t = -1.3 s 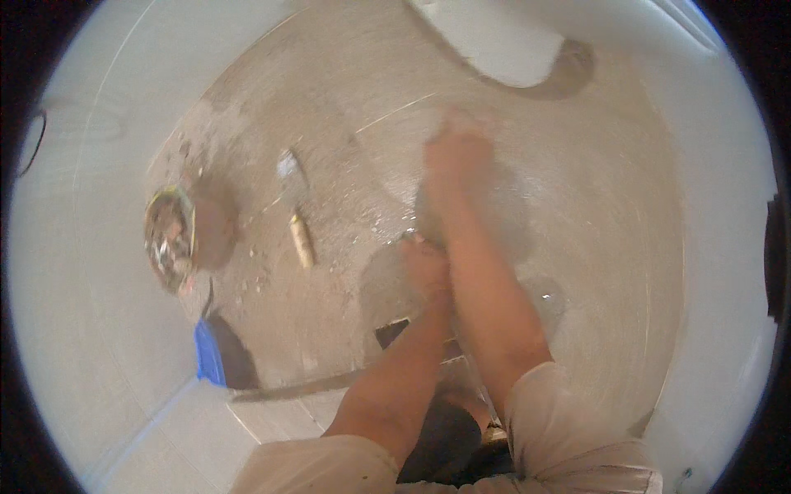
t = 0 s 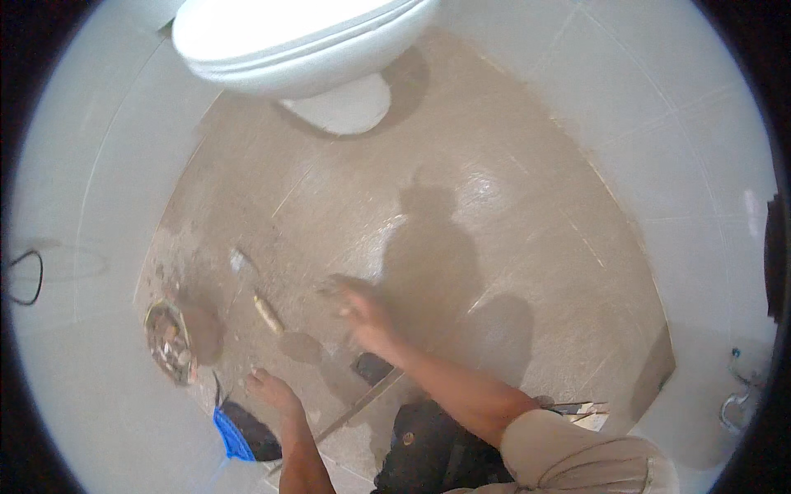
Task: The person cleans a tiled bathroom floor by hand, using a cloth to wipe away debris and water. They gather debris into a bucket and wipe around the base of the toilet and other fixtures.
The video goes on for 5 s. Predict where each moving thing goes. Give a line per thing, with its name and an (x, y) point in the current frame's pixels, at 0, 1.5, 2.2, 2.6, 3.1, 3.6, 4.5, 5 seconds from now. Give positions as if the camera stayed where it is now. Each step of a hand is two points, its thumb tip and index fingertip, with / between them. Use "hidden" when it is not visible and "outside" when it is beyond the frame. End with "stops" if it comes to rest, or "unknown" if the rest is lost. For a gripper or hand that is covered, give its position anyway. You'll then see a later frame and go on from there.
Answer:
muddy grey-brown cloth: (339, 294) (415, 28) (499, 103) (431, 60) (366, 47) (452, 112) (500, 98) (572, 184)
left hand: (266, 368)/(254, 361) (436, 189)/(414, 171) (435, 195)/(413, 171) (433, 195)/(412, 171) (437, 190)/(416, 167) (439, 187)/(418, 164) stops
right hand: (344, 312)/(340, 293) (417, 39)/(416, 34) (509, 101)/(503, 93) (395, 48)/(400, 27) (362, 47)/(355, 41) (453, 126)/(444, 119) (502, 110)/(504, 93) (573, 181)/(580, 166)

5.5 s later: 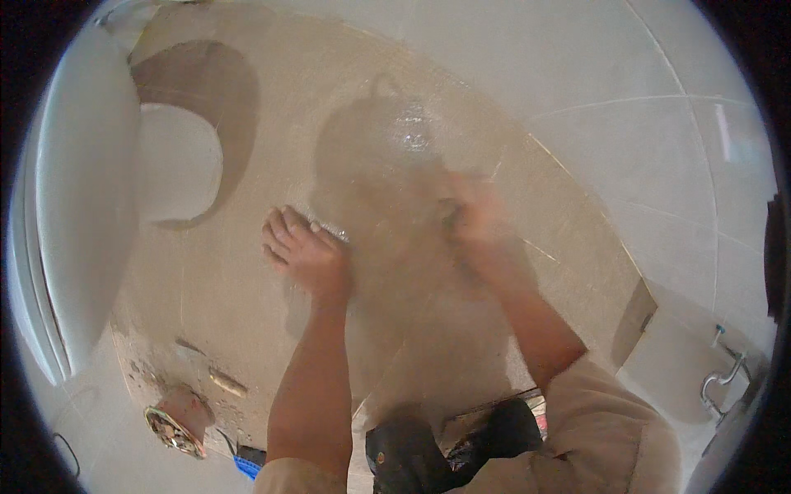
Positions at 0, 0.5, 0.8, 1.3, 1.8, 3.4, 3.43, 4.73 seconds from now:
muddy grey-brown cloth: (454, 204) (385, 267) (514, 323) (466, 235) (480, 391) (405, 468) (402, 470) (245, 434)
left hand: (314, 225)/(286, 208) (305, 216)/(284, 194) (305, 323)/(273, 303) (336, 449)/(322, 437) (304, 436)/(302, 429) (402, 488)/(423, 460) (401, 489)/(424, 460) (247, 437)/(251, 424)
right hand: (461, 215)/(450, 178) (382, 262)/(377, 238) (528, 321)/(534, 303) (459, 246)/(465, 224) (502, 383)/(481, 374) (406, 477)/(410, 457) (406, 479)/(410, 459) (527, 409)/(529, 394)

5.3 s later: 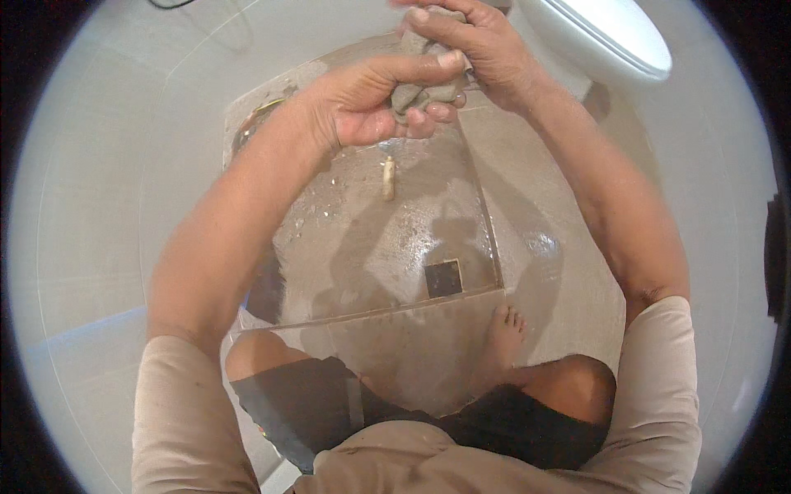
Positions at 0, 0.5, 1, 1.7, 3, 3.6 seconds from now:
muddy grey-brown cloth: (426, 72) (365, 75) (376, 83) (418, 97) (506, 137) (645, 145)
left hand: (458, 53)/(466, 78) (375, 93)/(362, 94) (377, 92)/(366, 92) (407, 96)/(409, 109) (492, 118)/(491, 113) (531, 162)/(523, 148)
right hand: (415, 14)/(409, 5) (338, 55)/(340, 60) (360, 71)/(369, 76) (418, 63)/(428, 69) (525, 141)/(526, 149) (646, 148)/(651, 144)

